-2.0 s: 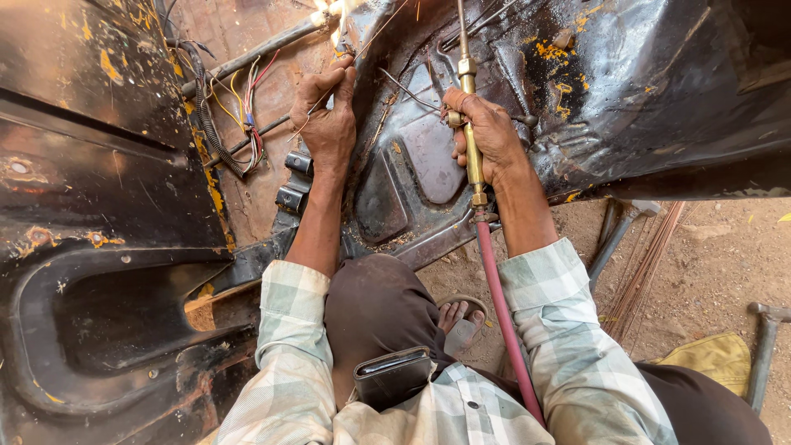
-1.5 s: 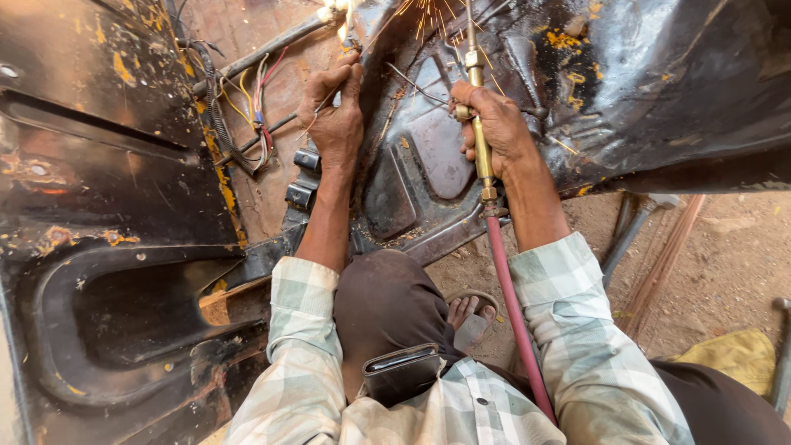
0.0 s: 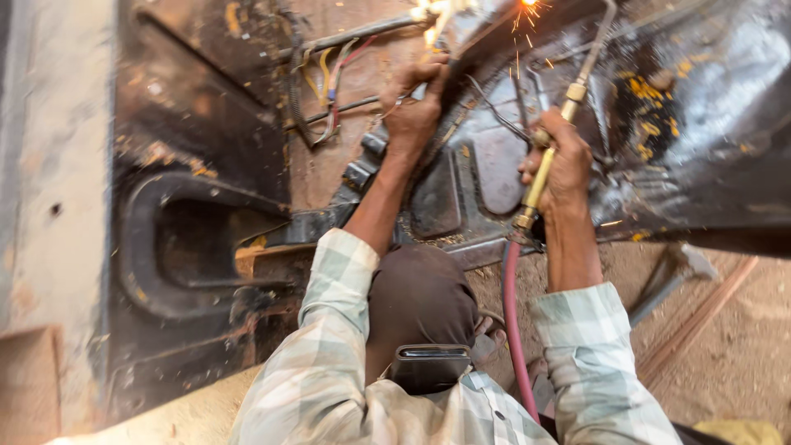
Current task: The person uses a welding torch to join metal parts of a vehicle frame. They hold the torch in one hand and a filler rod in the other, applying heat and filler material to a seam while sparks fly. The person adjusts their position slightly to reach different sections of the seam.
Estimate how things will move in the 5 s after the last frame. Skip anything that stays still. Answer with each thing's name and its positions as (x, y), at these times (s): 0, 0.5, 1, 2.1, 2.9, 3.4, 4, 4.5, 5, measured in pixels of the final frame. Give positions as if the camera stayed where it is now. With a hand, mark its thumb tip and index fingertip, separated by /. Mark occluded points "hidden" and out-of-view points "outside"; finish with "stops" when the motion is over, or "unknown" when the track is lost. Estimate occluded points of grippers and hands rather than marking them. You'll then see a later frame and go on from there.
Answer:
thin metal filler rod: (429, 72) (451, 63) (448, 69) (439, 68) (442, 62) (441, 64) (440, 60) (435, 58) (431, 58)
left hand: (445, 68)/(439, 67) (472, 50)/(466, 48) (460, 61)/(456, 56) (459, 56)/(455, 54) (457, 54)/(455, 52) (460, 55)/(457, 52) (455, 52)/(452, 48) stops
right hand: (550, 115)/(539, 126) (557, 116)/(540, 132) (546, 116)/(533, 138) stops

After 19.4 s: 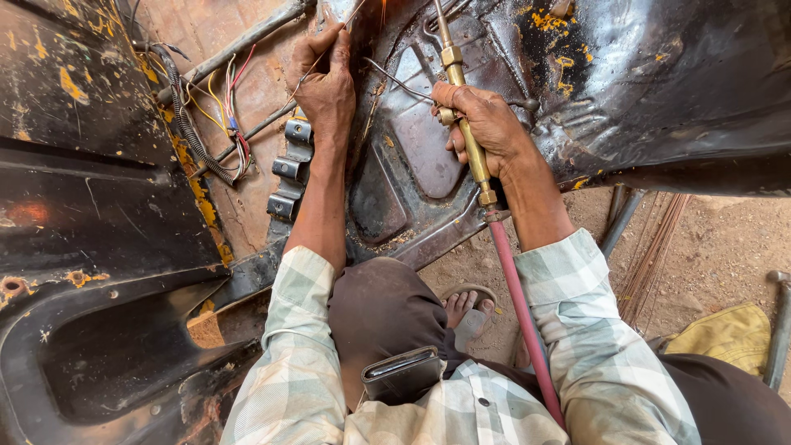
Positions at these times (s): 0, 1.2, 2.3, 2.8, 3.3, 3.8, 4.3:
thin metal filler rod: (326, 49) (326, 47) (312, 43) (308, 43) (312, 43) stops
left hand: (342, 36)/(340, 32) (343, 33)/(340, 32) (327, 31)/(321, 26) (325, 29)/(319, 23) (329, 30)/(324, 25) stops

